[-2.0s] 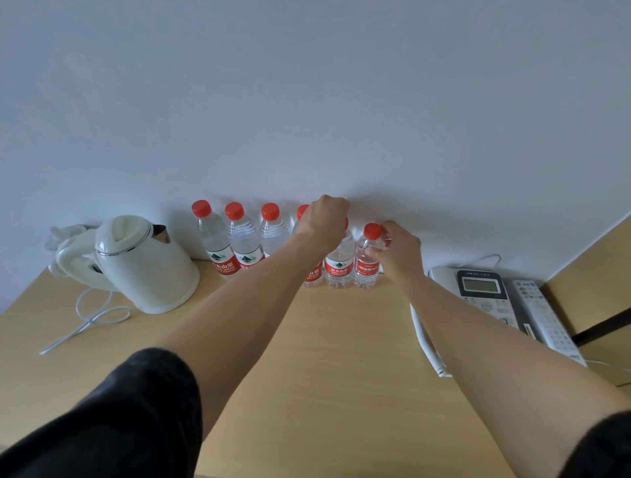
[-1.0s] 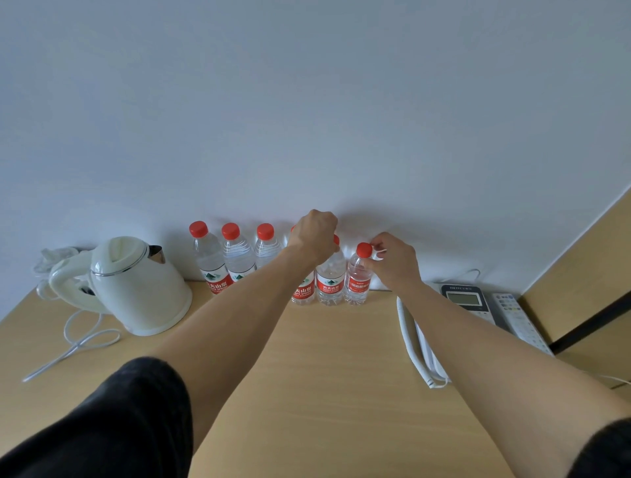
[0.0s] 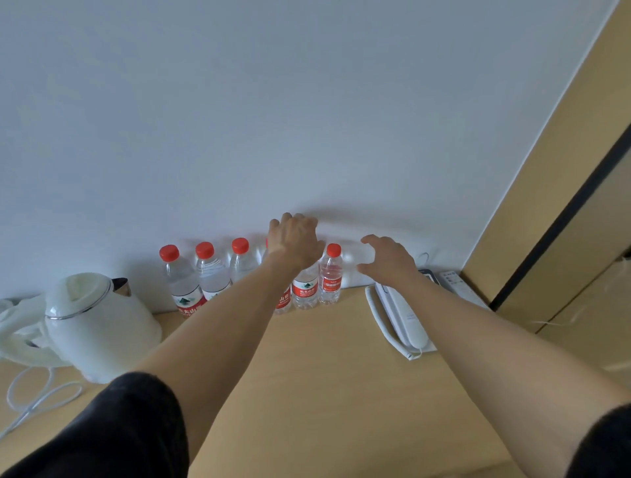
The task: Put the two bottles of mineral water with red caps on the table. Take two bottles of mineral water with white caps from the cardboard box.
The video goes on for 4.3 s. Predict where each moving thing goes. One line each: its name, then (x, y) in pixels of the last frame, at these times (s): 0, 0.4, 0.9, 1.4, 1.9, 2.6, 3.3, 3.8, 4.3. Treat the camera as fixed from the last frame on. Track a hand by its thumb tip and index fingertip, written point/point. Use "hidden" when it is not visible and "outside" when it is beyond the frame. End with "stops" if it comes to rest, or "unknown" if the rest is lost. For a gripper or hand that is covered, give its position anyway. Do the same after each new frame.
left hand: (321, 237)/(309, 227) (375, 249)/(365, 235) (534, 288)/(517, 266) outside outside outside outside outside outside
right hand: (358, 265)/(363, 239) (402, 274)/(410, 250) (557, 309)/(570, 293) outside outside outside outside outside outside

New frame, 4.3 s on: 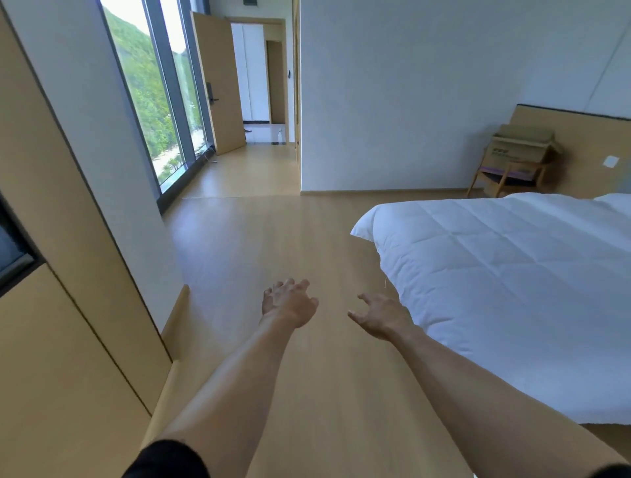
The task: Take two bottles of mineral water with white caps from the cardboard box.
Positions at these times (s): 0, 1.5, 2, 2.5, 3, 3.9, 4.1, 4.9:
left hand: (315, 296)/(307, 283) (310, 175)/(306, 174) (305, 161)/(304, 161) (311, 153)/(310, 154) (325, 137)/(324, 137) (359, 130)/(360, 130) (366, 130)/(368, 130) (410, 129)/(412, 128)
right hand: (349, 309)/(359, 295) (318, 179)/(324, 178) (315, 164)/(322, 163) (320, 155)/(326, 155) (332, 141)/(338, 142) (366, 134)/(372, 135) (373, 133)/(379, 134) (413, 133)/(421, 134)

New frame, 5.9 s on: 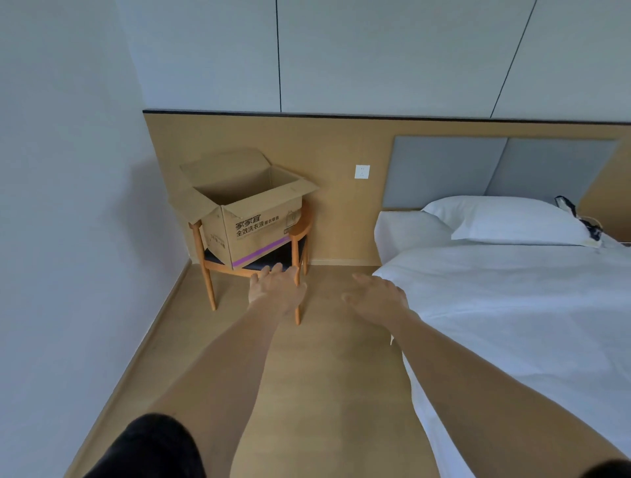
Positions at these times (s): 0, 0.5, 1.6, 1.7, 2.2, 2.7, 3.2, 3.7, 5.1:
left hand: (302, 283)/(295, 269) (302, 234)/(298, 227) (289, 168)/(285, 164) (283, 165)/(278, 162) (255, 173)/(249, 170) (245, 182)/(238, 182) (256, 197)/(246, 194) (257, 215)/(255, 216) (256, 223)/(247, 223)
right hand: (347, 294)/(355, 280) (333, 234)/(340, 228) (304, 164)/(306, 160) (297, 161)/(300, 157) (270, 163)/(271, 159) (262, 175)/(260, 172) (264, 191)/(259, 187) (269, 211)/(263, 213) (266, 219)/(257, 218)

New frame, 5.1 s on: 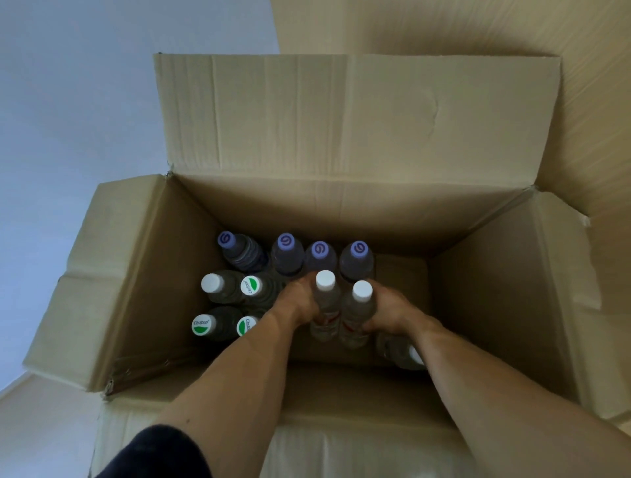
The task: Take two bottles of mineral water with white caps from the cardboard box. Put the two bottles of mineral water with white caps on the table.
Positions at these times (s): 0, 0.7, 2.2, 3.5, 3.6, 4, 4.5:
white-capped water bottle: (325, 306) (329, 286) (65, 418) hidden hidden hidden hidden
white-capped water bottle: (357, 314) (370, 295) (157, 383) hidden hidden hidden hidden
left hand: (327, 320)/(324, 280) (333, 283)/(333, 257) (116, 361)/(94, 319) unknown
right hand: (358, 329)/(354, 288) (370, 296)/(366, 267) (151, 349)/(166, 303) unknown

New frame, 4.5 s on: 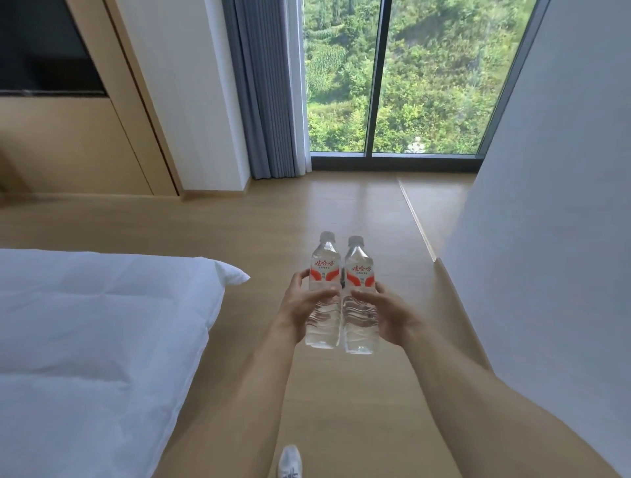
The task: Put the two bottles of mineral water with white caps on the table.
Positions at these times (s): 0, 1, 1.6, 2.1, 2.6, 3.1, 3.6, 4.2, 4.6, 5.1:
white-capped water bottle: (323, 292) (289, 196) (290, 160) (270, 148) (239, 136) (209, 132) (183, 124) (133, 127) (96, 124) (54, 122)
white-capped water bottle: (360, 297) (318, 202) (312, 161) (291, 148) (257, 133) (224, 128) (198, 120) (148, 119) (113, 121) (69, 125)
left hand: (343, 294)/(319, 273) (299, 192)/(286, 188) (299, 155)/(283, 155) (279, 143)/(265, 145) (245, 131)/(235, 133) (214, 129)/(203, 130) (189, 118)/(176, 123) (139, 123)/(125, 126) (103, 119)/(88, 123) (61, 116)/(45, 123)
right hand: (349, 295)/(348, 284) (310, 199)/(309, 200) (306, 160)/(303, 162) (285, 148)/(285, 148) (253, 133)/(252, 134) (221, 128)/(220, 129) (195, 119)/(193, 121) (144, 118)/(141, 117) (109, 120)/(107, 123) (65, 123)/(63, 127)

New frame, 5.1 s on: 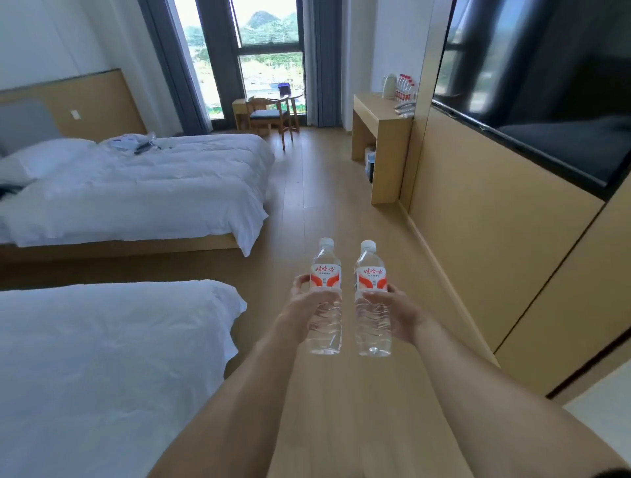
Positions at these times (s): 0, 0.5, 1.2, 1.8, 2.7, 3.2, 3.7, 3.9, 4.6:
white-capped water bottle: (325, 297) (332, 237) (315, 177) (300, 159) (300, 133) (297, 121) (302, 112) (305, 107) (320, 102)
white-capped water bottle: (372, 300) (367, 238) (340, 176) (320, 158) (314, 131) (311, 121) (314, 114) (317, 109) (330, 103)
left hand: (346, 299)/(321, 279) (347, 235)/(326, 226) (324, 174)/(314, 171) (307, 155)/(298, 154) (305, 130)/(297, 130) (301, 119)/(296, 118) (306, 110)/(301, 110) (309, 105)/(303, 106) (324, 100)/(320, 100)
right hand: (361, 298)/(361, 290) (359, 236)/(359, 235) (333, 172)/(336, 174) (314, 155)/(317, 158) (310, 129)/(311, 132) (308, 119)/(310, 122) (310, 111)/(313, 115) (314, 106)/(315, 110) (327, 101)/(329, 103)

